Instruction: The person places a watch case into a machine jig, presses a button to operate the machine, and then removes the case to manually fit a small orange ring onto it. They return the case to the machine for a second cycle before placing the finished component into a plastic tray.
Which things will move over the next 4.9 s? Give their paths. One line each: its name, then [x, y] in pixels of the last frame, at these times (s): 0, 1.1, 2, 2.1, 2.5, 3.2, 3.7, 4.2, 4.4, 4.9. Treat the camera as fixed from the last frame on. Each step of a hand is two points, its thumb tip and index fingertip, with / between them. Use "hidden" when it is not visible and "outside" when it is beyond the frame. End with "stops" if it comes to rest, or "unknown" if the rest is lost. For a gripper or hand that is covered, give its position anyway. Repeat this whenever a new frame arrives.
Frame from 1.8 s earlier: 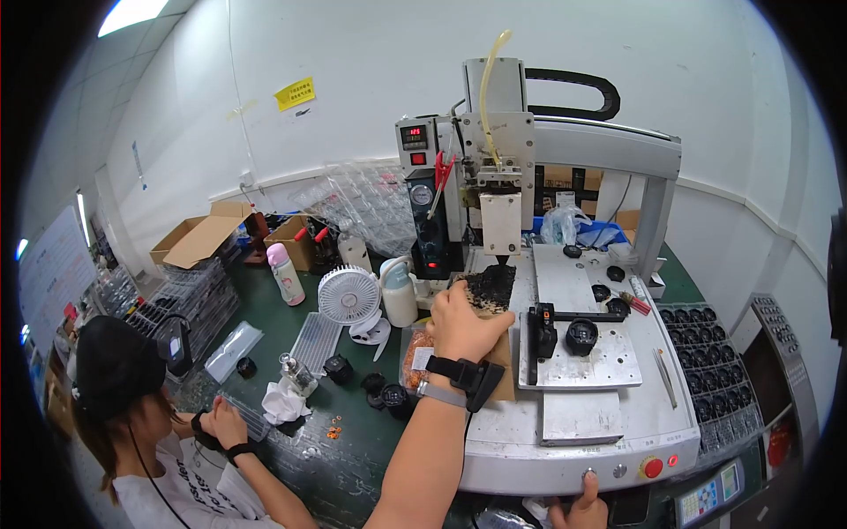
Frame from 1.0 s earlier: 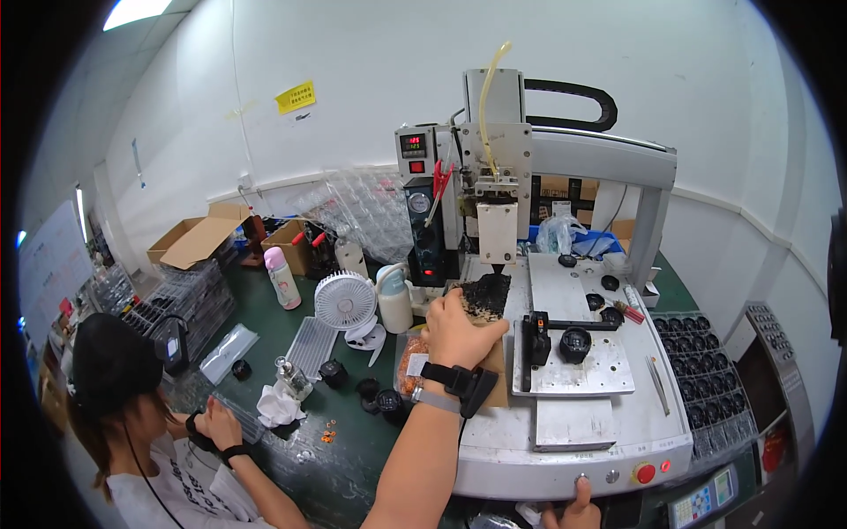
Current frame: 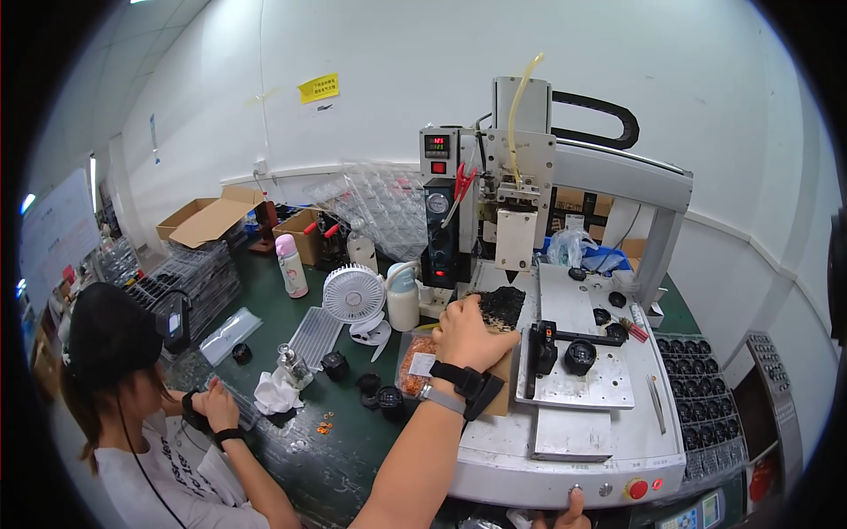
cardboard sheet with black glue residue: [500, 325] [500, 327] [501, 325] [501, 325] [499, 324] [495, 323] [481, 317] [483, 353] [495, 355] [482, 354]
right hand: [537, 521]/[580, 487] [539, 519]/[579, 485] [539, 519]/[578, 485] [539, 519]/[579, 485] [538, 521]/[577, 486] [640, 513]/[651, 493] [645, 513]/[660, 487] [599, 373]/[606, 340] [575, 348]/[593, 306] [626, 354]/[639, 354]

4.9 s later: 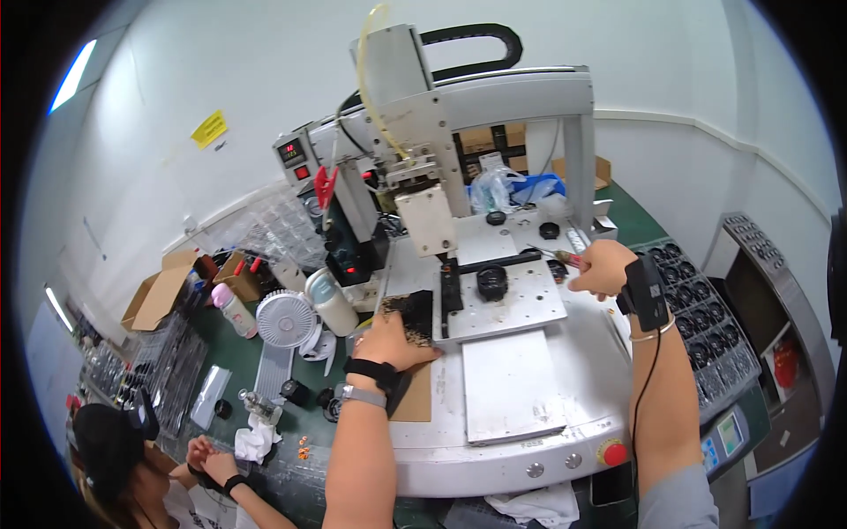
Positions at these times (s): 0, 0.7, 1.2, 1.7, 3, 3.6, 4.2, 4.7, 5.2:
cardboard sheet with black glue residue: [413, 340] [416, 339] [414, 342] [416, 335] [393, 343] stops
black watch case: [450, 278] [450, 278] [450, 278] [450, 278] [461, 306] [463, 306] [466, 303] [453, 285] [450, 290]
small orange ring: hidden hidden hidden hidden [471, 301] [473, 299] [474, 295] [462, 281] [459, 293]
left hand: [438, 354]/[398, 321] [439, 355]/[400, 321] [439, 352]/[401, 321] [438, 338]/[414, 322] [463, 317]/[455, 315] [463, 314]/[458, 317] [464, 312]/[460, 318] [447, 309]/[439, 306] [433, 327]/[418, 319]
right hand: [575, 294]/[593, 289] [600, 285]/[606, 292] [611, 281]/[613, 285] [596, 278]/[604, 277] [495, 332]/[480, 313] [495, 334]/[479, 316] [500, 334]/[477, 320] [495, 315]/[474, 281] [457, 323]/[445, 274]

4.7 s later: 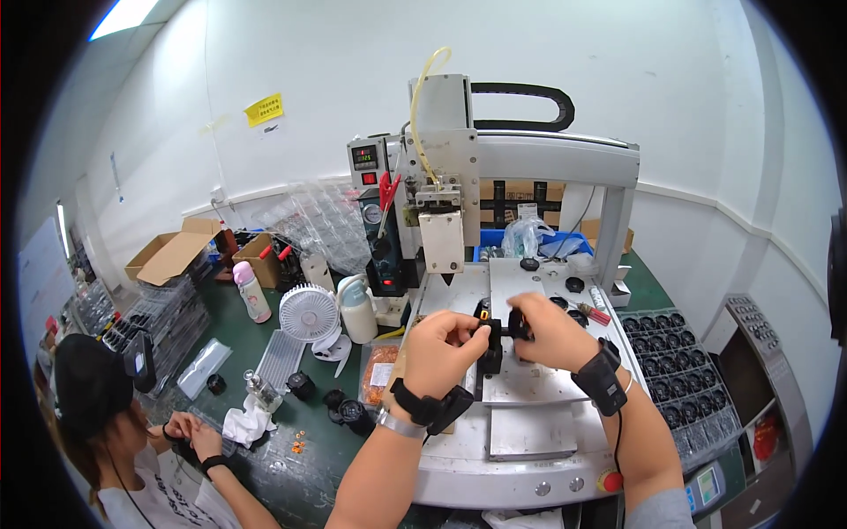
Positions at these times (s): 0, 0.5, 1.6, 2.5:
left hand: [487, 332]/[479, 329] [481, 344]/[468, 335] [473, 331]/[460, 323] [323, 484]/[312, 480]
right hand: [521, 347]/[508, 314] [485, 349]/[484, 303] [519, 345]/[496, 332] [676, 504]/[697, 481]

